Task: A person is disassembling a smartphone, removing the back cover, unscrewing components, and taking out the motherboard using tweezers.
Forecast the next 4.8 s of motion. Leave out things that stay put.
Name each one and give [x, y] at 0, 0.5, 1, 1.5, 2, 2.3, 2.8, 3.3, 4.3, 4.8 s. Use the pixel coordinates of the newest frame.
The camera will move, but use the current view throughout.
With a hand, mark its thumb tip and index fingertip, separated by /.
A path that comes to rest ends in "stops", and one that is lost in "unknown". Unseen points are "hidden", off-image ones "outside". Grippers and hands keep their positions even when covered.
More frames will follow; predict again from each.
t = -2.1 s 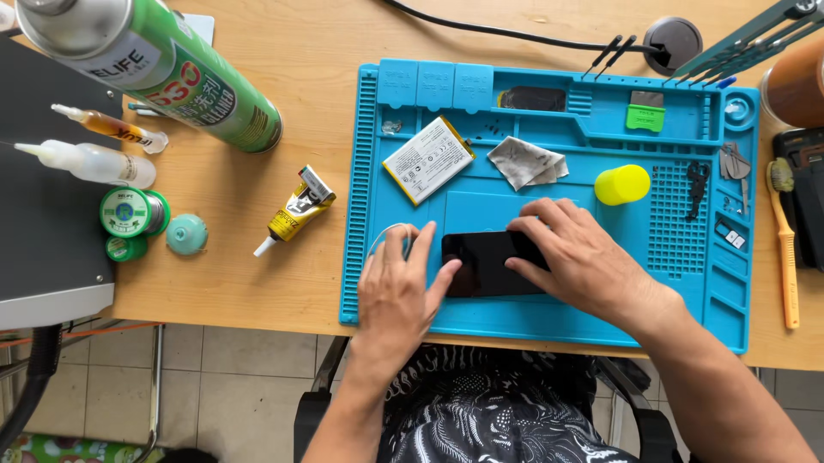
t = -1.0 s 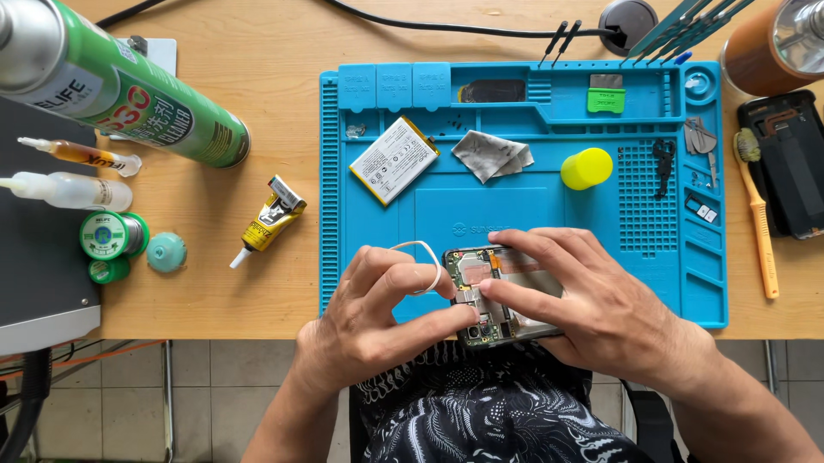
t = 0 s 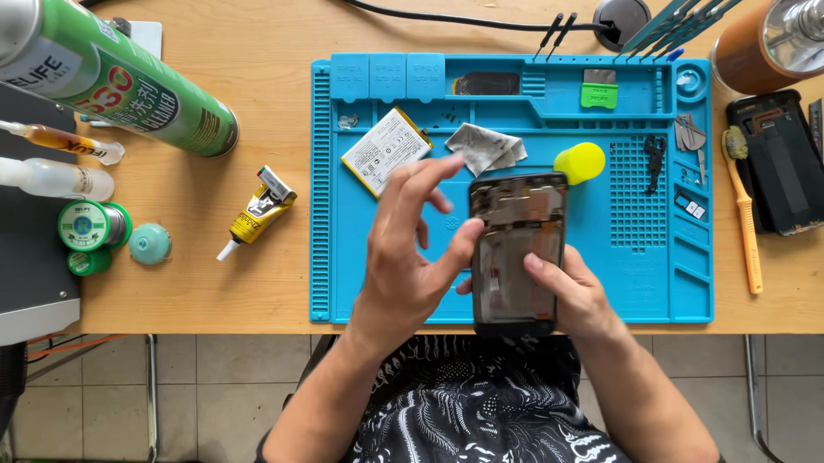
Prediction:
opened black smartphone: [516, 255] [531, 247] [516, 234] [506, 241] [504, 246] [509, 240] [514, 240] [530, 232] [535, 228] [527, 238]
white rubber band: [459, 234] [482, 224] [450, 207] [419, 190] [451, 190] [465, 179] [457, 192] [474, 236] [487, 231] [473, 214]
black plastic speaker cover: [514, 328] [510, 311] [495, 304] [492, 313] [493, 320] [498, 315] [498, 315] [511, 309] [523, 309] [517, 320]
left hand: [474, 227]/[460, 172] [513, 259]/[503, 257] [518, 234]/[503, 240] [473, 216]/[478, 198] [483, 217]/[483, 226] [491, 211]/[490, 224] [498, 223]/[495, 240] [480, 260]/[494, 269] [500, 255]/[511, 261] [506, 252]/[508, 250]
right hand: [530, 263]/[490, 232] [535, 263]/[527, 240] [520, 242]/[504, 226] [507, 257]/[501, 227] [506, 260]/[493, 231] [512, 256]/[503, 229] [514, 254]/[505, 228] [526, 251]/[513, 219] [536, 249]/[525, 224] [533, 261]/[517, 231]

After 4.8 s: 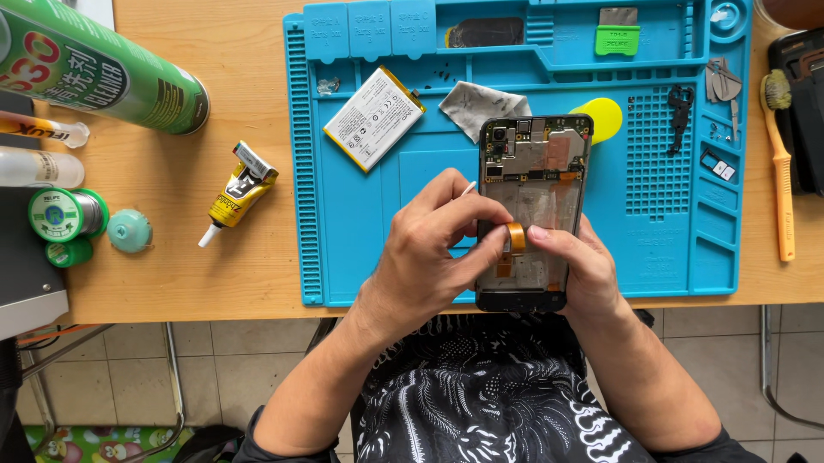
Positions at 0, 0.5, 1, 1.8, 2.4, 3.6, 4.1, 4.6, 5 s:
opened black smartphone: [530, 213] [531, 212] [517, 233] [527, 230] [551, 248] [552, 244] [543, 237] [513, 246] [507, 244]
white rubber band: [467, 190] [465, 188] [453, 173] [470, 189] [483, 201] [488, 208] [482, 202] [452, 200] hidden
black plastic speaker cover: [520, 301] [519, 300] [517, 315] [498, 298] hidden hidden hidden hidden hidden
left hand: [506, 232]/[508, 230] [506, 228]/[507, 226] [492, 213]/[496, 211] [502, 216]/[463, 174] [541, 246]/[532, 231] [494, 230]/[515, 253] [535, 246]/[516, 230] [501, 252]/[472, 244] [511, 251]/[470, 253]
right hand: [538, 237]/[520, 204] [536, 236]/[513, 202] [521, 254]/[486, 220] [522, 256]/[509, 215] [545, 289]/[545, 230] [531, 262]/[540, 251] [533, 258]/[540, 246] [542, 250]/[543, 236] [533, 254]/[531, 241]

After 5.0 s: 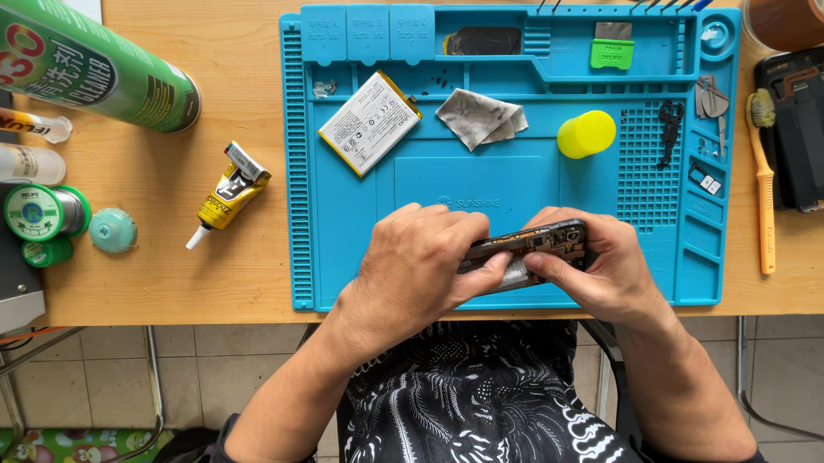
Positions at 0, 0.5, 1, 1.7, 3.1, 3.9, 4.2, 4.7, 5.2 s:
opened black smartphone: [502, 255] [511, 247] [498, 246] [478, 210] stops
white rubber band: hidden hidden hidden hidden hidden [439, 215] [448, 214] [466, 218] [466, 217]
left hand: [506, 262]/[465, 263] [517, 251]/[472, 258] [475, 260]/[476, 227] [463, 197]/[467, 153] [433, 223]/[448, 189] [453, 249]/[475, 234] [468, 244]/[469, 243] [463, 236]/[465, 246] [472, 222]/[468, 235]
right hand: [527, 265]/[525, 252] [518, 260]/[525, 249] [514, 238]/[526, 186] [506, 197]/[507, 169] [515, 222]/[490, 187] [520, 211]/[500, 198] stops

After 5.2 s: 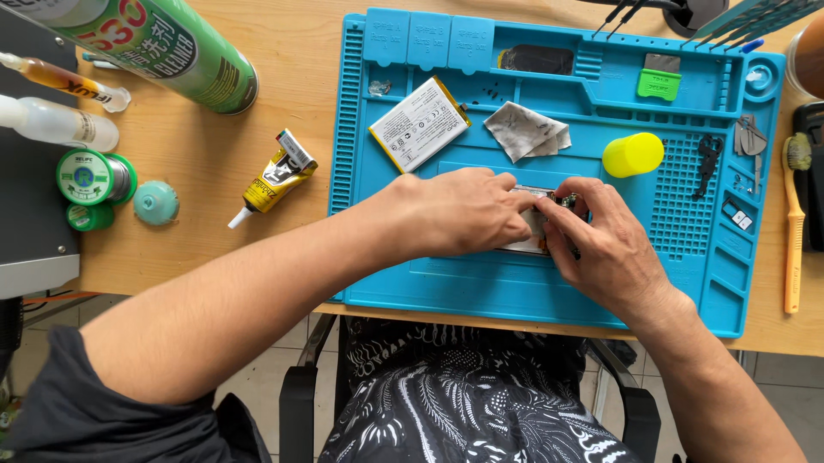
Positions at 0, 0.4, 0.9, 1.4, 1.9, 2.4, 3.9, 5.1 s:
white rubber band: [502, 224] [502, 224] [502, 223] [454, 198] [407, 173] hidden [382, 194] [382, 194]
left hand: [507, 228]/[500, 241] [514, 238]/[502, 242] [492, 242]/[502, 241] [474, 265]/[474, 233] [440, 213]/[446, 185] [470, 226]/[450, 193] [524, 273]/[520, 214] [509, 258]/[515, 225]
right hand: [555, 229]/[538, 209] [554, 229]/[537, 210] [550, 227]/[538, 207] [520, 252]/[539, 203] [519, 249]/[538, 202] [517, 248]/[537, 200] outside [747, 19]/outside

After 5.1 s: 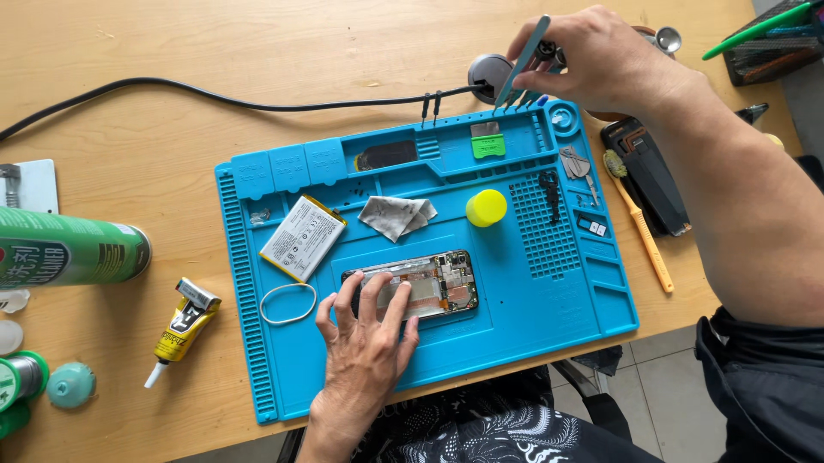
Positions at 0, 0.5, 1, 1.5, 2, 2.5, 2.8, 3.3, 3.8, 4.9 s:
silver precision screwdriver: [541, 62] [548, 60] [465, 171] [364, 308] [343, 313] hidden hidden hidden [352, 297] [391, 240]
left hand: [414, 325]/[408, 295] [414, 323]/[406, 295] [386, 371]/[350, 333] [399, 366]/[354, 321] [366, 368]/[346, 344] [287, 381]/[275, 370] [295, 374]/[291, 381] [352, 332]/[325, 310] [347, 332]/[325, 316] [290, 338]/[286, 325]
right hand: [521, 88]/[520, 62] [536, 44]/[540, 38] unknown

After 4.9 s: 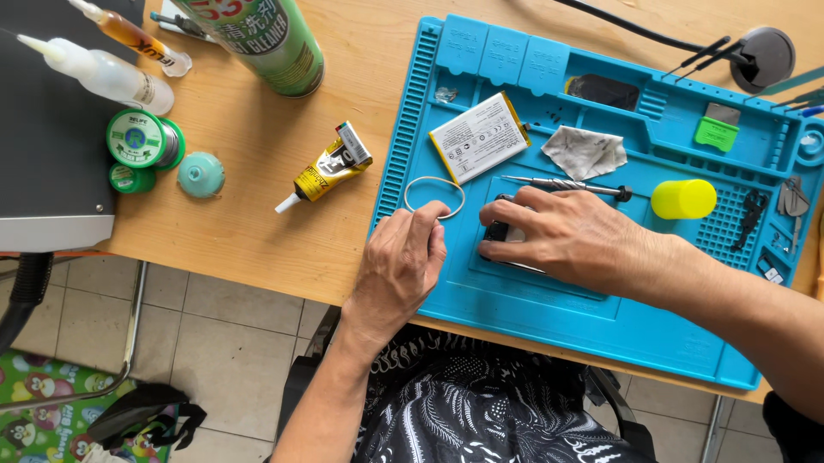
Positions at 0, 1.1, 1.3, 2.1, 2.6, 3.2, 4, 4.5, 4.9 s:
black plastic speaker cover: [497, 229] [510, 228] [511, 226] [515, 236] [545, 256] [551, 262] [533, 257] stops
tiny black phone component: hidden hidden hidden hidden hidden [495, 220] [455, 211] [448, 216] [451, 220]
left hand: [438, 232]/[446, 218] [490, 239]/[500, 218] [512, 237]/[509, 211] [504, 231]/[502, 209] [500, 232]/[502, 213] [497, 229]/[492, 215] [453, 223]/[456, 203] [443, 223]/[454, 207] [449, 227]/[460, 216]
right hand: [510, 249]/[485, 254] [539, 266]/[517, 264] [532, 267]/[513, 262] [531, 216]/[522, 221] [553, 234]/[550, 239] [548, 232]/[542, 237] [682, 229]/[685, 229] unknown

